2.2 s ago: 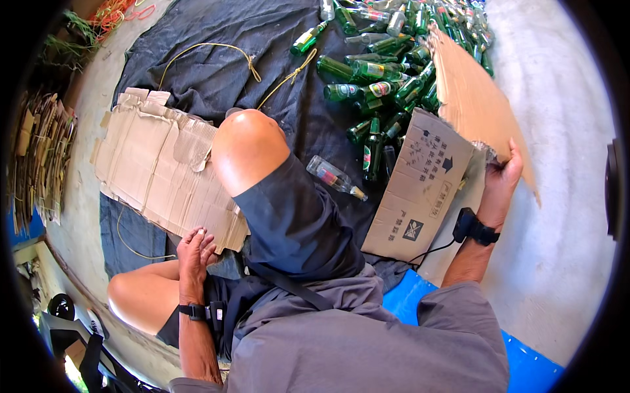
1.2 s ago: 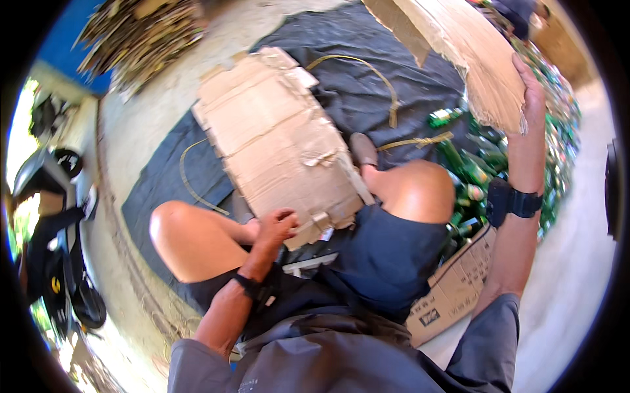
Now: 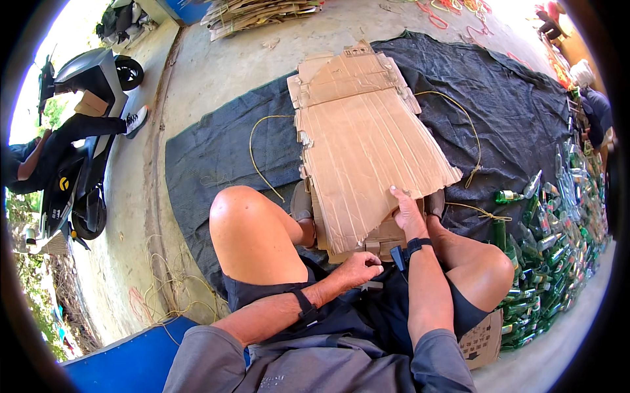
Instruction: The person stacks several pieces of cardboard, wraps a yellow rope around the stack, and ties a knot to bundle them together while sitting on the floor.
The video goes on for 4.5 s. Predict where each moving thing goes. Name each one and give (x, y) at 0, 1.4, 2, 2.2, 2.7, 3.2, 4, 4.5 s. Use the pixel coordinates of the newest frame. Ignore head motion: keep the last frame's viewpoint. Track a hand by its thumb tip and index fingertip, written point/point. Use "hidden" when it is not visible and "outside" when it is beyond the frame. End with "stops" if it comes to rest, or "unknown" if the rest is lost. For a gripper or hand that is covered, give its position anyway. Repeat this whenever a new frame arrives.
plain torn cardboard sheet: (369, 157) (363, 167) (364, 169) (367, 169) (414, 193) stops
cardboard sheet with printed Chinese text: (480, 341) (480, 341) (480, 341) (480, 341) (480, 341) (480, 341) (453, 350) (458, 360)
left hand: (382, 268)/(381, 264) (383, 264)/(383, 259) (385, 265)/(386, 260) (385, 263)/(385, 261) (372, 240)/(373, 238) (359, 230)/(358, 227) (349, 231)/(346, 227) (354, 232)/(351, 229)
right hand: (391, 188)/(391, 183) (377, 217)/(375, 221) (373, 222)/(370, 224) (373, 223)/(369, 228) (377, 214)/(375, 214) (520, 308)/(514, 305) (431, 331)/(433, 331) (436, 343)/(442, 346)

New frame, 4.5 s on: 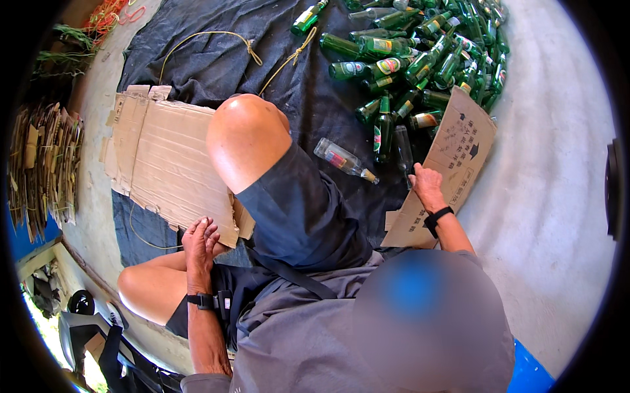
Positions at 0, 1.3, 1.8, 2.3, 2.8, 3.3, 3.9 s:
cardboard sheet with printed Chinese text: (448, 167) (496, 166) outside (204, 119) (119, 100) (107, 171) (104, 192)
small cardboard scrap: (391, 220) (391, 220) (391, 220) (391, 220) (391, 220) (405, 221) (404, 223)
left hand: (204, 219)/(205, 218) (197, 209)/(199, 202) (223, 226)/(235, 145) (157, 173)/(183, 148) (79, 206)/(84, 179) (89, 247)/(88, 227) (94, 266)/(92, 250)
right hand: (411, 177)/(419, 172) (514, 175)/(515, 165) (350, 119)/(353, 123) (215, 224)/(208, 214) (392, 207)/(388, 198) (395, 225)/(395, 211) (394, 220)/(394, 212)

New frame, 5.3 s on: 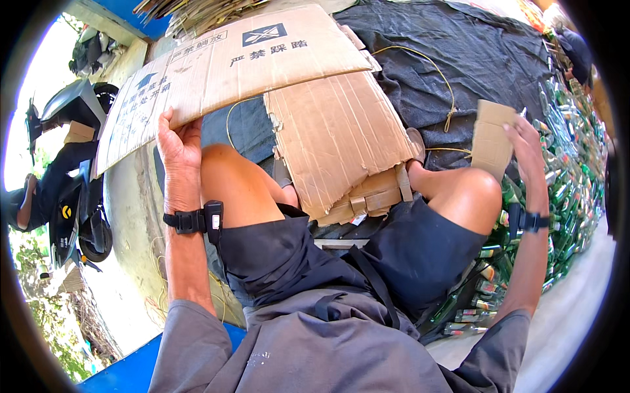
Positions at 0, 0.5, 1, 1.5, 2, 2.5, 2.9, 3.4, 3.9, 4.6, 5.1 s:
cardboard sheet with printed Chinese text: (217, 69) (232, 79) (246, 89) (273, 67) (375, 24) (361, 24) (332, 71) (326, 98) stops
small cardboard scrap: (492, 140) (373, 93) (344, 101) (301, 114) (301, 114) (301, 114) hidden hidden hidden hidden hidden
left hand: (168, 109)/(173, 101) (168, 121)/(171, 118) (183, 114)/(187, 109) (197, 92)/(210, 86) (193, 87)/(221, 79) (194, 87)/(220, 80) (189, 89)/(214, 82) (184, 94)/(209, 88) stops
right hand: (507, 124)/(503, 118) (377, 75)/(377, 75) (380, 37)/(361, 67) (407, 29)/(397, 39) (476, 25)/(471, 25) (442, 26)/(446, 25) (389, 105)/(395, 103) (368, 154)/(374, 154) (365, 161)/(366, 162) stops

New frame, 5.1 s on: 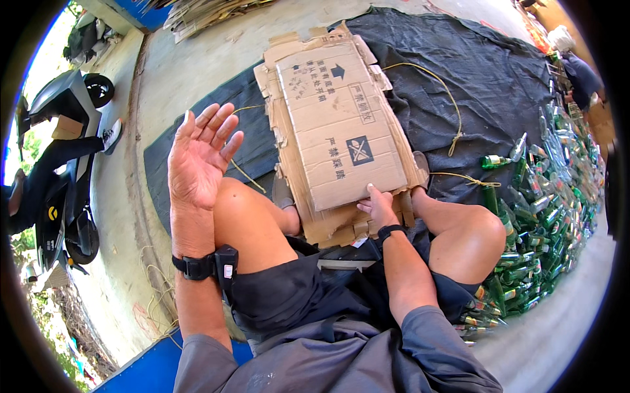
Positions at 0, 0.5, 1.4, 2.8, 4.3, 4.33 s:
yellow rope with knotted loop: (466, 178) (466, 178) (466, 178) (466, 178) (266, 183) (268, 180)
left hand: (187, 116)/(217, 107) (193, 114)/(220, 107) (186, 115)/(208, 107) (218, 198)/(225, 191) (262, 181)/(265, 188) (262, 180)/(265, 187)
right hand: (369, 184)/(368, 188) (371, 191)/(369, 198) (368, 174)/(379, 168) (514, 244)/(512, 235) (508, 222)/(506, 213) (507, 223)/(505, 213)

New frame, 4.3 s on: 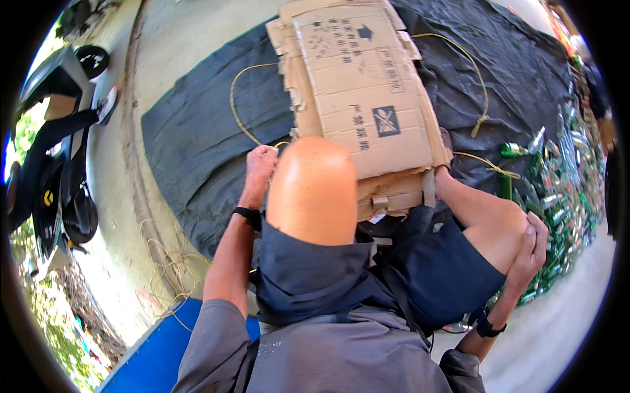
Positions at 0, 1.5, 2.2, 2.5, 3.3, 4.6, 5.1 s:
yellow rope with knotted loop: (278, 145) (471, 169) (465, 104) (456, 118) (430, 127) (471, 90) (360, 112)
left hand: (274, 149)/(278, 155) (270, 172)/(268, 175) (270, 168)/(268, 165) (265, 155)/(264, 149) (298, 101)/(292, 102) (280, 97)/(265, 95) (388, 115)/(386, 109)
right hand: (534, 228)/(533, 217) (475, 159)/(469, 163) (469, 100)/(461, 101) (452, 108)/(449, 112) (448, 126)/(454, 124) (493, 102)/(493, 109) (416, 139)/(418, 124)

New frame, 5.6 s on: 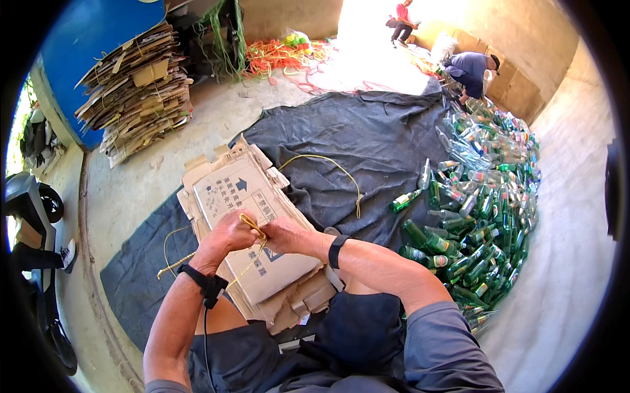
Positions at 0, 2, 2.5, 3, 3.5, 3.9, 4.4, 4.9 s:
yellow rope with knotted loop: (259, 234) (260, 231) (255, 251) (272, 237) (267, 252) (274, 262) (264, 248) (267, 242)
left hand: (254, 233)/(254, 232) (262, 244)/(263, 246) (271, 258)/(273, 252) (281, 254)/(281, 254) (293, 253)/(287, 251) (284, 245)/(284, 248) (283, 242)/(285, 248) (277, 241)/(281, 247)
right hand: (263, 240)/(265, 238) (259, 237)/(268, 233) (260, 257)/(261, 249) (265, 248)/(265, 242) (260, 258)/(257, 250) (297, 235)/(292, 233) (303, 244)/(309, 244) (289, 258)/(291, 260)

